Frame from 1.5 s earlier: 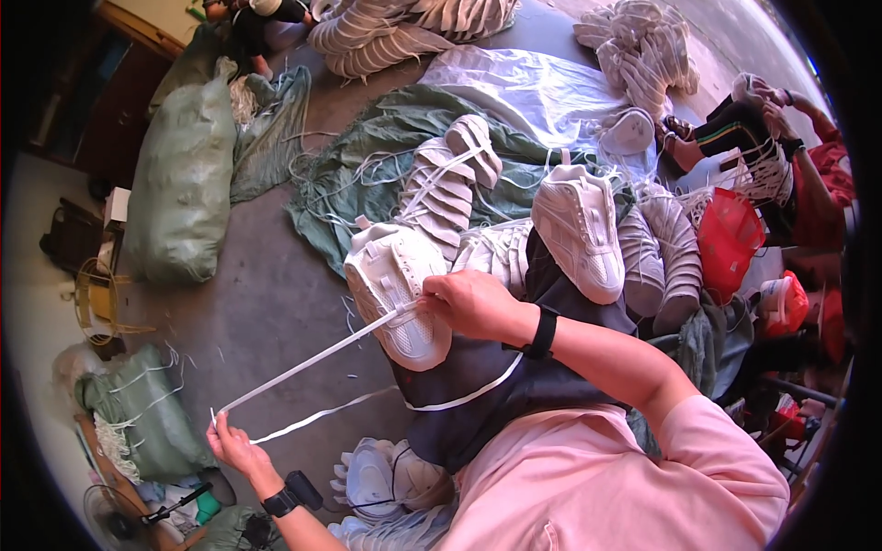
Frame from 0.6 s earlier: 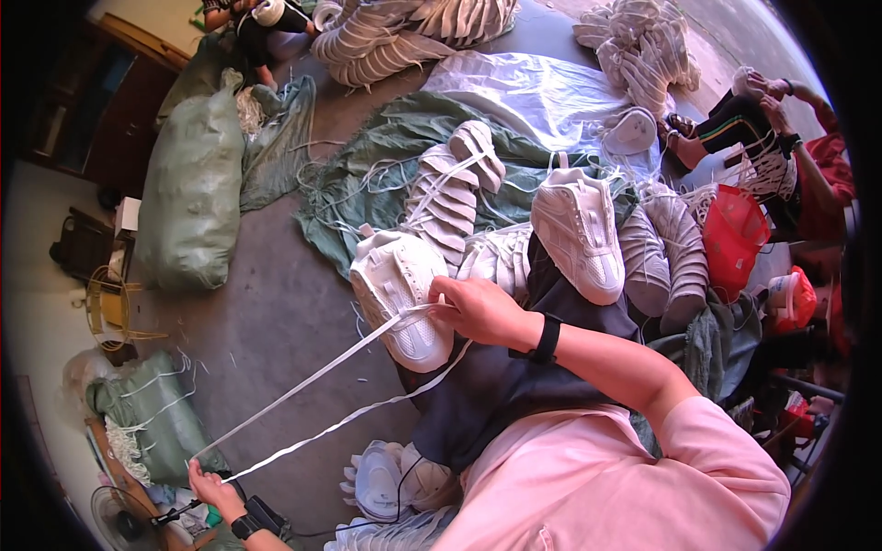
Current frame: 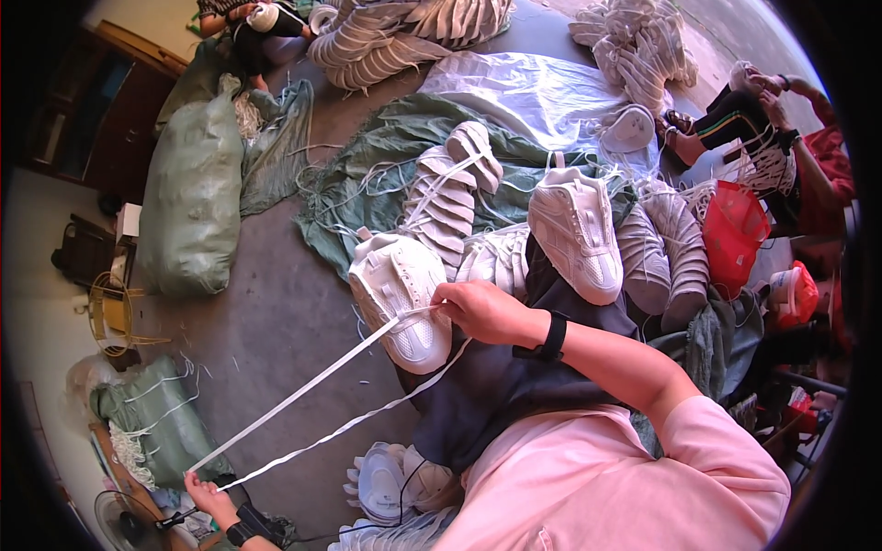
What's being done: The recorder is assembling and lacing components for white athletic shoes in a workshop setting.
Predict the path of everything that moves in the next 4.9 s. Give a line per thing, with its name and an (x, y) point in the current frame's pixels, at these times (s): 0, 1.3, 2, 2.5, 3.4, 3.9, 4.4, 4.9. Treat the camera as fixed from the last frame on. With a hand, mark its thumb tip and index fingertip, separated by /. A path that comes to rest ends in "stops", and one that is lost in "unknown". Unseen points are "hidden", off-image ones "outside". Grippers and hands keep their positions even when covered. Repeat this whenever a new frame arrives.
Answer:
white shoelace: (309, 386) (303, 391) (305, 392) (293, 407) (284, 405) (275, 421) (278, 417) (275, 406)
white sneaker upper: (401, 300) (408, 297) (409, 297) (401, 303) (400, 301) (386, 311) (401, 304) (425, 302)
left hand: (186, 468)/(192, 469) (167, 487)/(174, 491) (170, 490)/(178, 494) (175, 514)/(164, 504) (151, 499)/(158, 499) (187, 516)/(199, 521) (183, 509)/(191, 507) (128, 500)/(129, 496)
right hand: (446, 306)/(444, 303) (465, 318)/(459, 310) (444, 319)/(449, 316) (424, 324)/(440, 320) (421, 380)/(409, 363) (424, 380)/(401, 354) (433, 376)/(409, 351) (444, 381)/(419, 361)

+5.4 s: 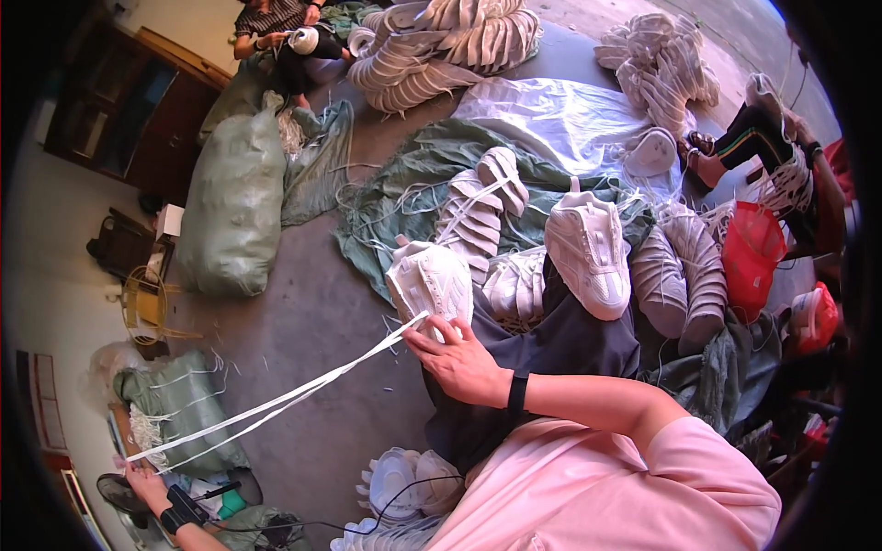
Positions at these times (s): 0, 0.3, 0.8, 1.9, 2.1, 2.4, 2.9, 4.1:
white shoelace: (292, 395) (285, 397) (272, 402) (191, 438) (166, 472) outside hidden outside
white sneaker upper: (431, 293) (429, 295) (433, 293) (434, 305) (438, 309) (443, 316) (445, 318) (427, 317)
left hand: (122, 452)/(130, 459) (119, 459)/(125, 465) (96, 464)/(105, 469) unknown
right hand: (439, 361)/(417, 338) (440, 366)/(419, 341) (456, 379)/(430, 357) (459, 421)/(464, 361) unknown

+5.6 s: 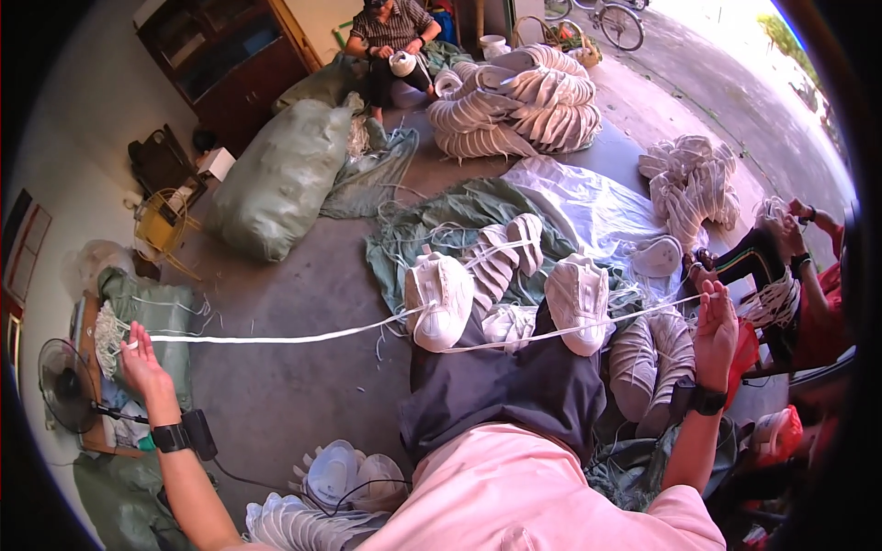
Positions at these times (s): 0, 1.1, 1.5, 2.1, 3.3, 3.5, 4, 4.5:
white shoelace: (418, 310) (374, 300) (379, 299) (432, 288) (434, 283) (429, 279) (412, 274) (402, 272)
left hand: (126, 338)/(133, 325) (184, 314)/(187, 307) (154, 313)/(157, 306) (143, 347)/(147, 341) (157, 387)/(163, 378) (155, 386)/(161, 377) (153, 376)/(157, 371) (150, 372)/(155, 364)
right hand: (733, 292)/(723, 280) (770, 351)/(753, 374) (759, 300)/(759, 274) (758, 289)/(757, 273) (750, 280)/(745, 273) (748, 270)/(744, 264) (743, 251)/(738, 244) (741, 240)/(736, 233)

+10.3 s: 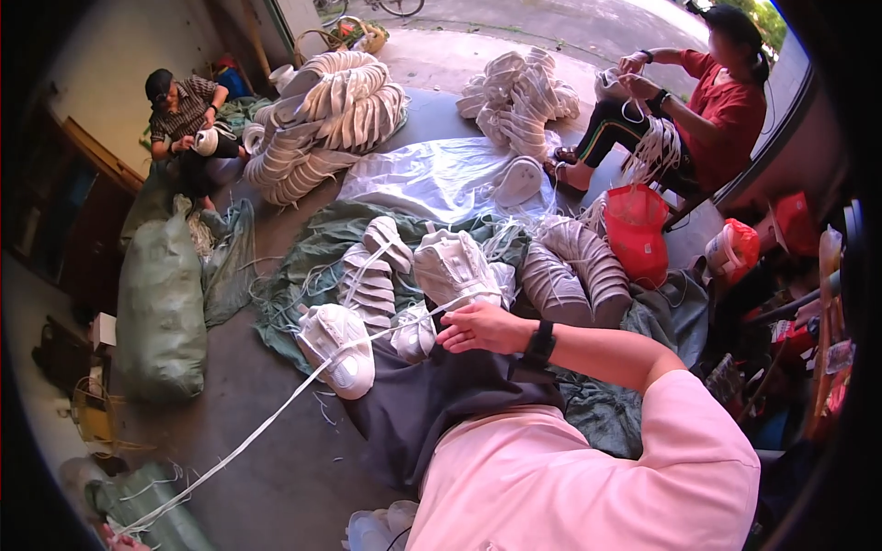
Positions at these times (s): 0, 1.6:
right hand: (453, 310)/(447, 322) (461, 297)/(456, 298)

